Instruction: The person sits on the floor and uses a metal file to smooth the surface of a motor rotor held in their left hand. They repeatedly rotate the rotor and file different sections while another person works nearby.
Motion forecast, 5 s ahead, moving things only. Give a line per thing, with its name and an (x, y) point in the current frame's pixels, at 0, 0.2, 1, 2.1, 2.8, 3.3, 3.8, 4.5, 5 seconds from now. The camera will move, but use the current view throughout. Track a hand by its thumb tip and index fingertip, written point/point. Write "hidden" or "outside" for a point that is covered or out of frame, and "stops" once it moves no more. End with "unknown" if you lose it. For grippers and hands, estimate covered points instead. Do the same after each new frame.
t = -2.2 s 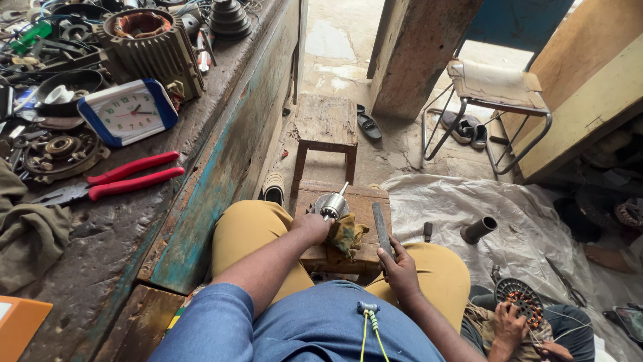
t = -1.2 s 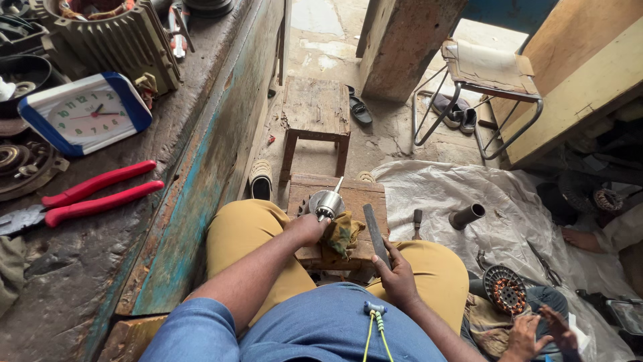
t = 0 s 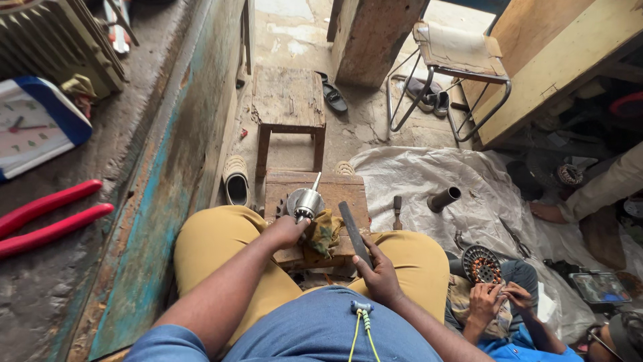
left hand: (309, 220)/(297, 232) (309, 220)/(295, 231) (307, 224)/(296, 231) (304, 207)/(317, 236) (301, 207)/(307, 232) (302, 208)/(305, 234) (304, 208)/(307, 236) (309, 209)/(312, 238) (314, 208)/(313, 232)

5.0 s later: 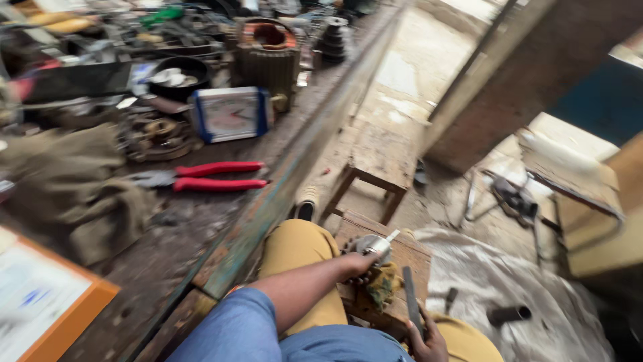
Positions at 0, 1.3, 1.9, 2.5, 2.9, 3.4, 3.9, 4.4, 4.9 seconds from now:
left hand: (381, 253)/(371, 275) (385, 273)/(360, 240) stops

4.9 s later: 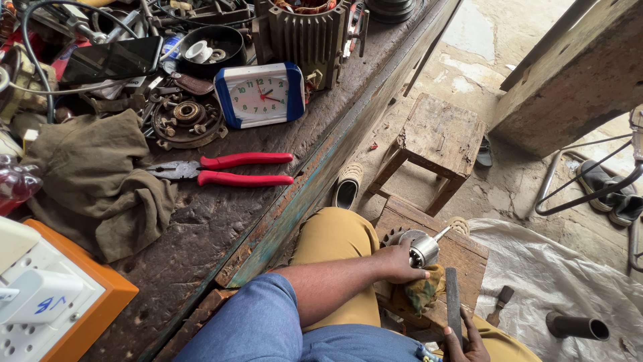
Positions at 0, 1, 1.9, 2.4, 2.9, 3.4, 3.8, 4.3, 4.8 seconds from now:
left hand: (426, 278)/(403, 235) (427, 278)/(403, 237) (425, 276)/(404, 234) (418, 271)/(413, 236) (422, 262)/(399, 253) (422, 251)/(396, 251) (422, 251)/(397, 251) (420, 254)/(398, 260) (420, 254)/(396, 259)

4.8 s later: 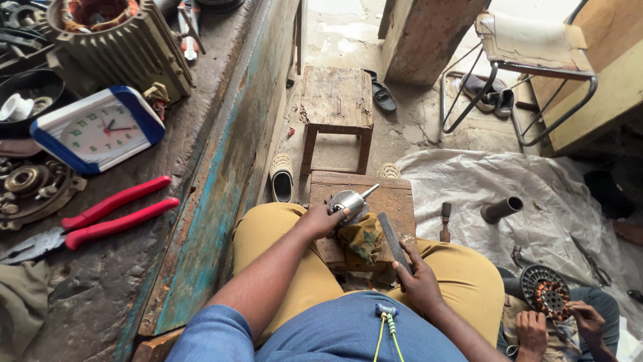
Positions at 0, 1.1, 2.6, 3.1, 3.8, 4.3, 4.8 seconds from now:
flat metal file: (395, 246) (396, 247) (393, 247) (393, 246) (531, 211) (430, 250) (410, 259)
left hand: (348, 212)/(332, 225) (351, 233)/(331, 225) (350, 233)/(330, 228) (352, 233)/(333, 229) (301, 166)/(340, 151) (275, 186)/(306, 185) (288, 186)/(307, 187)
right hand: (393, 265)/(398, 242) (392, 267)/(397, 242) (392, 267)/(397, 243) (392, 267)/(398, 242) (527, 230)/(512, 211) (437, 234)/(416, 234) (427, 240)/(394, 247)

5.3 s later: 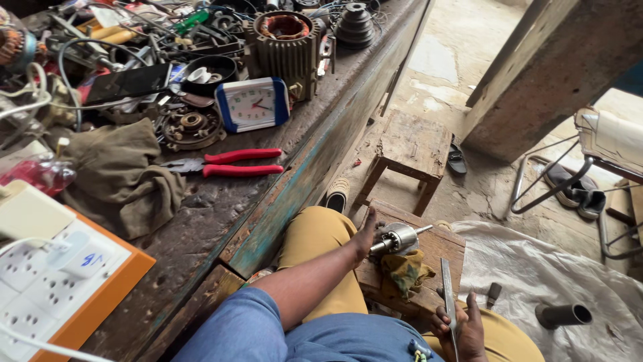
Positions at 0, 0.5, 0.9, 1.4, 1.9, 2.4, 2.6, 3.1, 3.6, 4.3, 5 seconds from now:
silver motor rotor with shaft: (399, 239) (399, 239) (399, 239) (399, 239) (402, 237) (416, 237) (411, 242) (410, 239) (411, 237) (407, 239) (405, 240)
flat metal file: (450, 305) (513, 297) (464, 301) (460, 293) (452, 291) (455, 291) (455, 292) (446, 287) (442, 289) (440, 288) (456, 298)
left hand: (370, 210)/(385, 222) (351, 191)/(363, 200) (358, 191)/(377, 205) (372, 205)/(381, 218) (380, 217)/(389, 229) (403, 225)/(399, 228) (394, 226)/(388, 230) (399, 234)/(392, 238) (408, 247)/(393, 231) (415, 254)/(410, 216) (422, 227)/(410, 216)
right hand: (473, 294)/(436, 292) (549, 295)/(503, 277) (472, 293)/(454, 289) (458, 298)/(452, 298) (445, 302)/(441, 298) (445, 299)/(444, 294) (444, 300)/(443, 294) (438, 298)/(435, 300) (433, 299)/(432, 292) (427, 299)/(432, 292) (444, 306)/(447, 297)

